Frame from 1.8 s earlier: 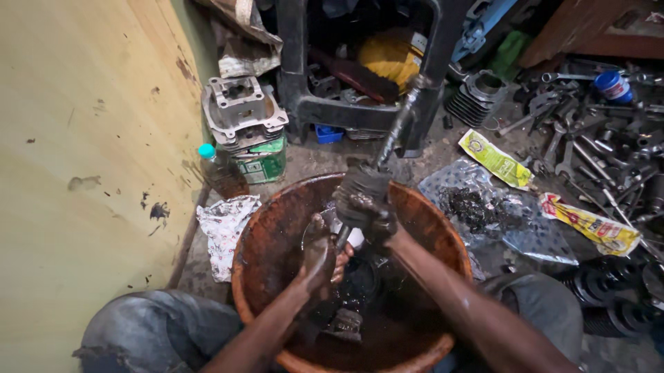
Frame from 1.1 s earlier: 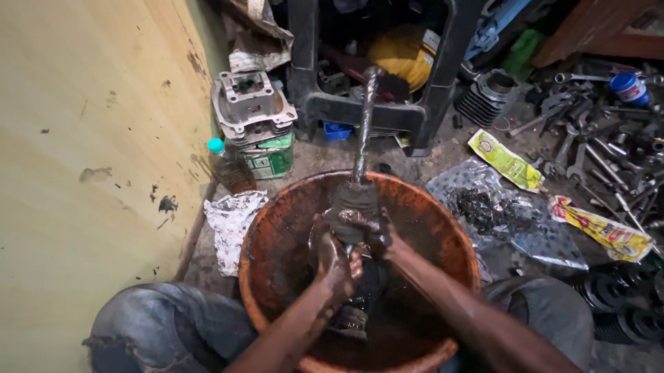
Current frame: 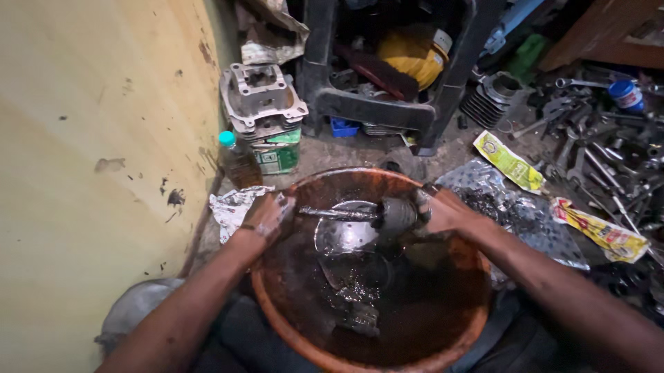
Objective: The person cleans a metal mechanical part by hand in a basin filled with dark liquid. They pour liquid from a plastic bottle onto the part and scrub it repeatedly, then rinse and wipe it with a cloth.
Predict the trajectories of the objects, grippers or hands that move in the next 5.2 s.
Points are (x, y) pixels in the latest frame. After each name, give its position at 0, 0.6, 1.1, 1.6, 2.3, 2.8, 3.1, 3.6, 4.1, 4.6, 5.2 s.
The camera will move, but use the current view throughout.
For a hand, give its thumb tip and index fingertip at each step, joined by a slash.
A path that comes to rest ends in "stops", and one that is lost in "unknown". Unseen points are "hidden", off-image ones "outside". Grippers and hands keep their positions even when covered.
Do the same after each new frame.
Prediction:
long metal shaft: (348, 214) (322, 210) (307, 206) (300, 202) (295, 206) (300, 204) (293, 213) (296, 204) (291, 215) (324, 204) (360, 202)
black ribbed rubber boot: (399, 216) (382, 219) (376, 221) (372, 223) (368, 231) (371, 233) (369, 236) (368, 238) (372, 251) (403, 232) (425, 225)
white patterned cloth: (232, 209) (232, 209) (232, 209) (232, 209) (232, 209) (232, 209) (232, 209) (232, 209) (232, 209) (232, 209) (246, 207)
left hand: (288, 210)/(296, 200) (265, 196)/(267, 191) (256, 196)/(251, 183) (248, 176)/(245, 177) (244, 174)/(240, 177) (245, 180)/(244, 176) (246, 180)/(243, 181) (239, 178)/(239, 174) (245, 185)/(239, 181) (259, 204)/(247, 151) (240, 210)/(233, 191)
right hand: (419, 230)/(418, 198) (410, 225)/(395, 206) (403, 232)/(392, 220) (392, 242)/(394, 213) (393, 256)/(396, 240) (395, 258)/(387, 229) (382, 250)/(381, 248) (399, 265)/(395, 235) (388, 248)/(373, 261) (421, 235)/(411, 233) (435, 233)/(426, 225)

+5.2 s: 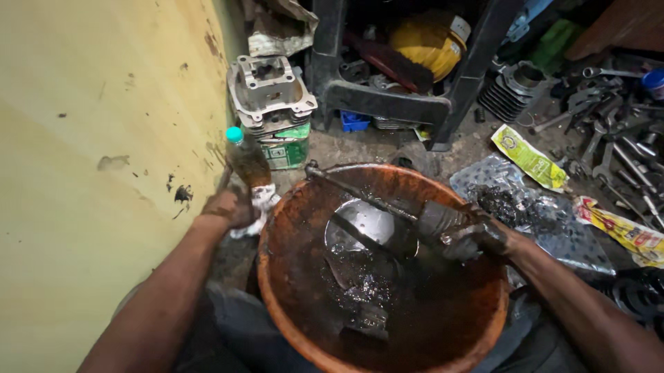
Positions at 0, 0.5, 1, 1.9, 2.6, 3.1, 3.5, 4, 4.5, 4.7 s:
long metal shaft: (376, 201) (366, 215) (339, 209) (293, 192) (336, 187) (341, 185) (343, 191) (344, 175) (331, 179) (318, 181)
black ribbed rubber boot: (444, 228) (447, 233) (426, 232) (439, 243) (436, 216) (434, 203) (439, 208) (424, 210) (410, 236) (409, 235)
white patterned cloth: (259, 207) (306, 204) (293, 188) (231, 179) (272, 177) (285, 198) (287, 205) (287, 202) (271, 189) (262, 183)
left hand: (253, 207)/(247, 188) (300, 213)/(309, 179) (272, 184)/(273, 179) (244, 182)/(234, 178) (274, 176)/(261, 172) (287, 193)/(271, 186) (290, 207)/(275, 198) (289, 197)/(278, 187) (272, 196)/(254, 175) (265, 184)/(247, 159)
right hand: (454, 237)/(445, 227) (459, 241)/(444, 228) (441, 252)/(435, 224) (466, 265)/(458, 242) (448, 240)/(453, 222) (437, 223)/(437, 208) (446, 228)/(455, 217) (424, 229)/(441, 214) (420, 218)/(437, 200) (418, 240)/(430, 226)

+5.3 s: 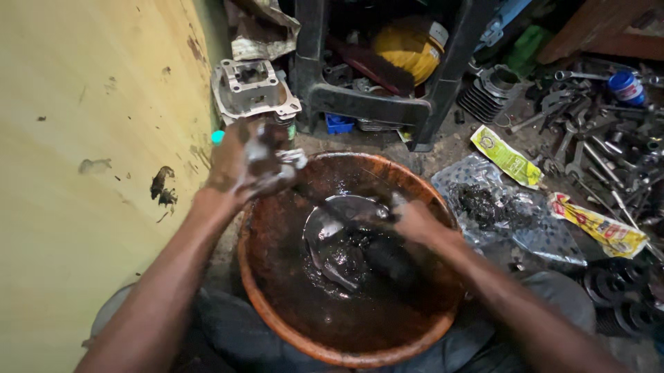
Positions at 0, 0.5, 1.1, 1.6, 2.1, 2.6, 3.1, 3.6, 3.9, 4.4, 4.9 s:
long metal shaft: (311, 197) (331, 192) (354, 189) (365, 181) (368, 186) (346, 190) (309, 195) (310, 193) (309, 192) (301, 197) (298, 201)
white patterned cloth: (282, 166) (326, 125) (259, 114) (204, 203) (218, 231) stops
left hand: (252, 126)/(276, 136) (309, 97)/(326, 100) (248, 110)/(273, 108) (217, 169)/(220, 175) (245, 180)/(246, 174) (312, 137)/(331, 135) (246, 114)/(284, 116) (300, 125)/(303, 133) (287, 122)/(281, 121) (249, 134)/(249, 136) (241, 145)/(238, 141)
right hand: (380, 223)/(381, 190) (353, 215)/(349, 198) (360, 209)/(355, 201) (370, 200)/(366, 189) (367, 201)/(363, 199) (366, 219)/(365, 190) (384, 228)/(390, 226) (384, 224)/(387, 223) (380, 234)/(382, 233) (377, 228)/(378, 227) (378, 232)/(381, 231)

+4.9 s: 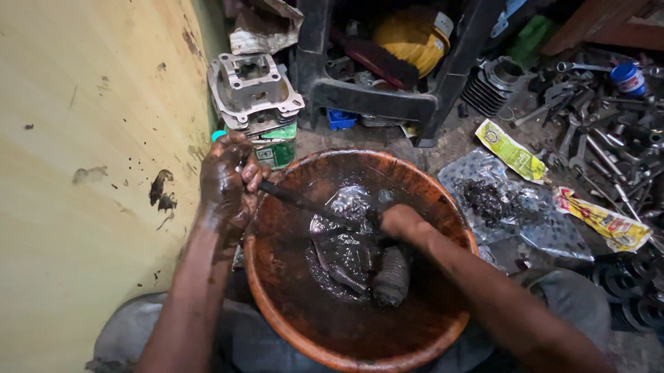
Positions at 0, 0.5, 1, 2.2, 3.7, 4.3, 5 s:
long metal shaft: (306, 204) (304, 201) (310, 202) (314, 205) (335, 218) stops
left hand: (245, 145)/(241, 140) (240, 140)/(239, 139) (239, 141)/(248, 143) (253, 170)/(270, 158) (238, 156)/(271, 139) (246, 150)/(286, 143) (262, 153)/(280, 164)
right hand: (382, 229)/(385, 228) (379, 240)/(377, 235) (373, 251)/(374, 247) (411, 227)/(413, 229) (304, 185)/(302, 174) (324, 140)/(316, 145) (389, 220)/(390, 216)

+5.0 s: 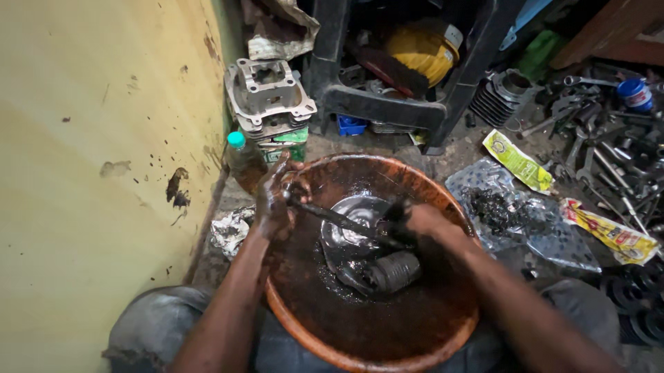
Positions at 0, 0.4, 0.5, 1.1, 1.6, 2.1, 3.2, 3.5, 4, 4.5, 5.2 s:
long metal shaft: (348, 223) (346, 222) (346, 221) (346, 220) (340, 222) (340, 208) (334, 210) (344, 222) (339, 214) (350, 215) (348, 217)
left hand: (280, 157)/(297, 167) (297, 162)/(307, 162) (290, 159)/(303, 160) (281, 154)/(305, 159) (265, 162)/(273, 174) (276, 175)/(293, 161) (284, 174)/(300, 170) (283, 170)/(294, 165) (281, 179)/(283, 164) (292, 166)/(293, 152) (294, 168)/(300, 168)
right hand: (398, 226)/(399, 223) (398, 225)/(401, 221) (387, 214)/(393, 203) (414, 245)/(413, 247) (397, 242)/(400, 243) (405, 225)/(414, 226) (357, 224)/(353, 214) (411, 241)/(416, 243) (407, 220)/(412, 223) (402, 211)/(406, 211) (396, 212)/(406, 204)

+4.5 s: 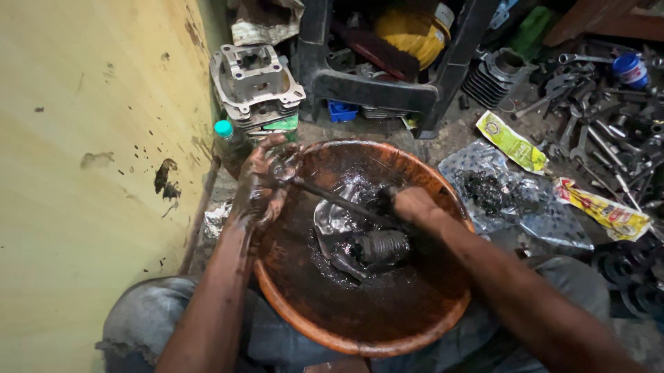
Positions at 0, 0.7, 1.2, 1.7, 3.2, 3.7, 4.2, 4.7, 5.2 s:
long metal shaft: (337, 201) (337, 203) (329, 192) (330, 190) (303, 182) (307, 183) (310, 185) stops
left hand: (276, 152)/(277, 139) (279, 155)/(286, 155) (273, 153)/(282, 145) (267, 151)/(277, 144) (237, 135)/(230, 138) (242, 136)/(234, 141) (242, 140)/(240, 141) (249, 151)/(256, 140) (243, 144)/(237, 141)
right hand: (393, 196)/(397, 196) (387, 197)/(396, 189) (361, 208)/(336, 195) (363, 200)/(336, 185) (406, 211)/(409, 210) (405, 211)/(407, 207) (392, 201)/(397, 199) (348, 188)/(360, 182) (373, 198)/(382, 186)

